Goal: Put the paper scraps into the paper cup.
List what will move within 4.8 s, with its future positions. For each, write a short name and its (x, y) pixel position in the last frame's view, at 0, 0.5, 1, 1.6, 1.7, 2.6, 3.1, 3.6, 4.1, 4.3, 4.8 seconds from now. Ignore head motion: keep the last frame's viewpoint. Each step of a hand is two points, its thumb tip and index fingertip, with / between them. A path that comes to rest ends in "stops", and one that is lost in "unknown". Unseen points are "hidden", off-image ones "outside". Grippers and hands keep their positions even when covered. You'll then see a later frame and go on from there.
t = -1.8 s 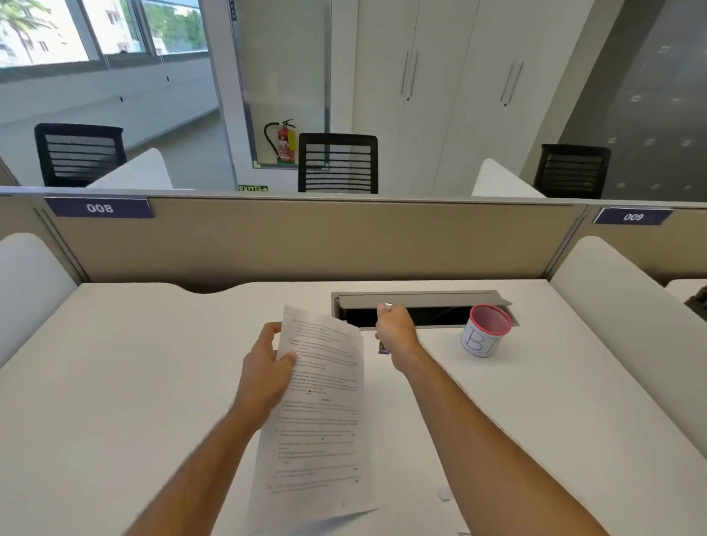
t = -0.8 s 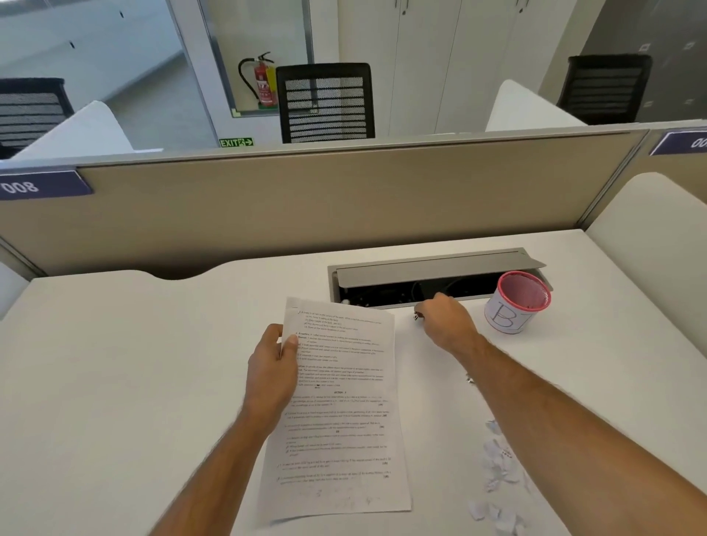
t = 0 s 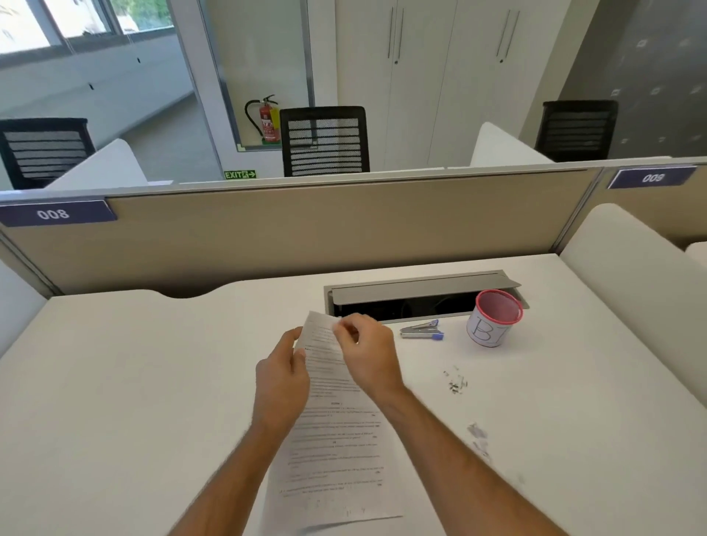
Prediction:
printed paper sheets: (335, 425) (346, 407) (354, 428) (328, 383) (325, 368) (301, 358) (280, 331) (277, 327) stops
left hand: (313, 345)/(316, 330) (341, 388)/(331, 344) (346, 412)/(338, 353) (295, 423)/(308, 409) (290, 404)/(300, 384) (240, 479)/(247, 439) (212, 413)/(223, 398) (217, 389)/(229, 379) (231, 374)/(221, 370) (238, 373)/(221, 368) (296, 403)/(294, 390)
right hand: (336, 323)/(334, 329) (345, 346)/(330, 336) (354, 345)/(343, 344) (337, 313)/(327, 315) (326, 311)/(316, 320) (358, 410)/(347, 392) (325, 387)/(321, 357) (329, 363)/(319, 358) (329, 356)/(331, 350) (330, 353)/(336, 341) (360, 396)/(364, 378)

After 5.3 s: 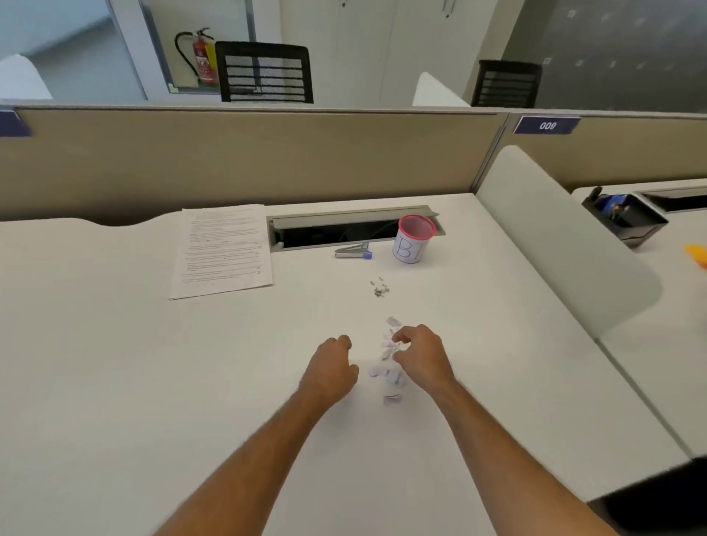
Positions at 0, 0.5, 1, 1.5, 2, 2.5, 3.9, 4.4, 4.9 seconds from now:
handful of white paper scraps: (390, 362) (390, 362) (403, 351) (402, 327) (386, 320) (401, 319) (416, 230) (415, 237) (415, 237)
left hand: (350, 363)/(345, 345) (403, 401)/(383, 366) (407, 372)/(386, 343) (412, 338)/(400, 313) (378, 325)/(373, 308) (375, 324)/(378, 305) (356, 282)/(361, 275) (361, 294)/(369, 285) (374, 310)/(385, 298)
right hand: (403, 354)/(394, 341) (431, 398)/(437, 362) (408, 377)/(423, 346) (405, 347)/(410, 324) (382, 332)/(387, 303) (409, 320)/(397, 321) (411, 222)/(421, 217) (416, 211)/(425, 209) (417, 217)/(409, 220)

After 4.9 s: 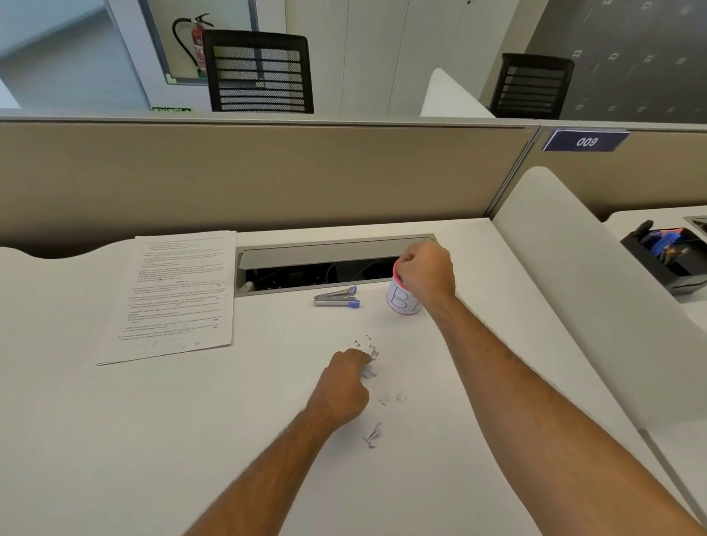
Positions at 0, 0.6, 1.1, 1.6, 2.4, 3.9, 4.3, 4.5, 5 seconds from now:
small bunch of white paper scraps: (379, 403) (369, 411) (368, 409) (366, 414) (361, 427) (413, 269) (410, 281) stops
left hand: (350, 385)/(366, 366) (351, 390)/(367, 365) (355, 417)/(370, 411) (351, 419)/(361, 403) (336, 419)/(339, 417) (349, 301)/(352, 303) (337, 318)/(348, 311) (336, 328)/(347, 316) (353, 361)/(353, 321)
right hand: (411, 266)/(401, 268) (394, 344)/(385, 339) (383, 410)/(369, 400) (351, 462)/(367, 401) (353, 457)/(357, 410) (420, 257)/(413, 257) (425, 258)/(417, 256) (430, 255)/(420, 251) (383, 335)/(368, 319)

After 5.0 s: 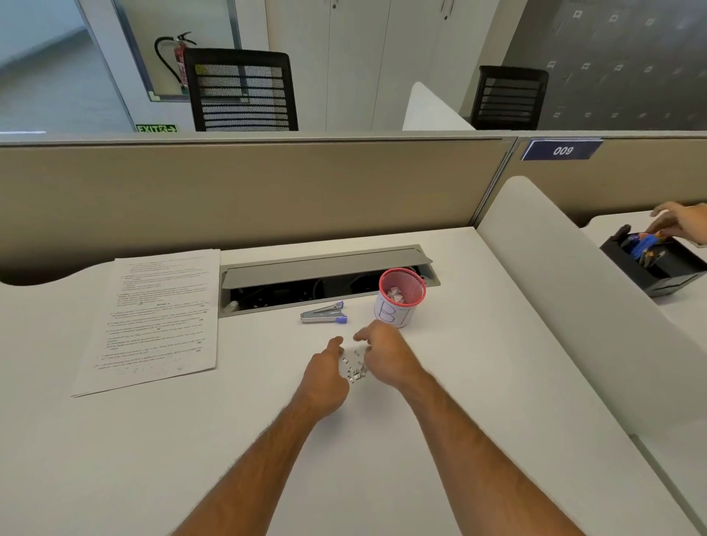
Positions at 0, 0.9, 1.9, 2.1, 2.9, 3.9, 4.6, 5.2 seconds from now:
pile of tiny dark scraps: (355, 367) (353, 369) (355, 367) (361, 371) (364, 378) (359, 373) (396, 288) (395, 295)
left hand: (341, 379)/(340, 337) (324, 389)/(325, 348) (327, 380)/(338, 351) (325, 376)/(338, 351) (345, 384)/(354, 370) (344, 383)/(348, 358) (334, 360)/(346, 336) (312, 357)/(323, 337)
right hand: (371, 351)/(356, 335) (342, 379)/(342, 364) (351, 367)/(352, 359) (360, 362)/(359, 358) (372, 389)/(363, 370) (352, 378)/(358, 371) (394, 283)/(398, 279) (394, 276)/(397, 274)

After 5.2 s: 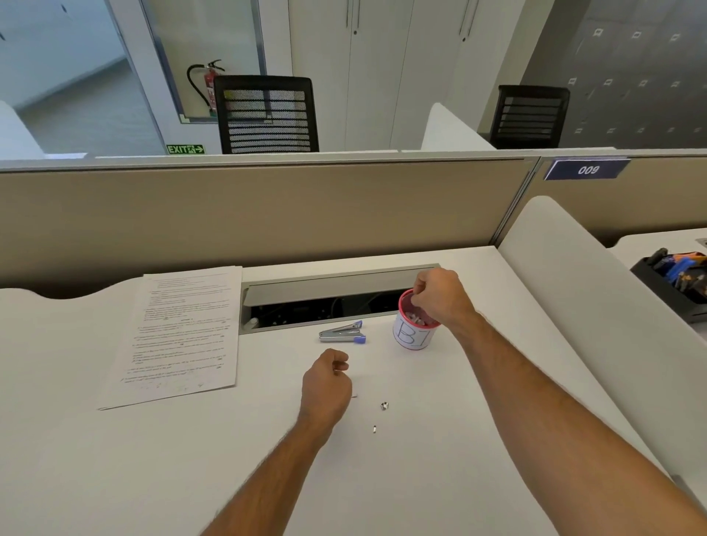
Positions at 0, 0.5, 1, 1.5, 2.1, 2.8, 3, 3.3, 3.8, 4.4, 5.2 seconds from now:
pile of tiny dark scraps: (415, 316) (415, 316) (379, 419) (377, 417) (395, 360) (418, 296) (418, 319) (394, 349) (356, 397) (384, 355) (423, 291)
left hand: (331, 378)/(342, 358) (334, 413)/(343, 377) (354, 427)/(366, 400) (332, 420)/(347, 395) (333, 396)/(349, 376) (331, 393)/(344, 379) (329, 393)/(342, 379) (328, 407)/(344, 386) (326, 416)/(340, 390) (327, 403)/(337, 380) (322, 386)/(329, 371)
right hand: (414, 297)/(417, 295) (400, 367)/(382, 367) (401, 420)/(381, 410) (380, 417)/(371, 411) (399, 362)/(393, 360) (419, 294)/(420, 295) (422, 292)/(420, 292) (386, 348)/(377, 354) (357, 392)/(361, 392) (390, 358)/(385, 362) (430, 292)/(424, 295)

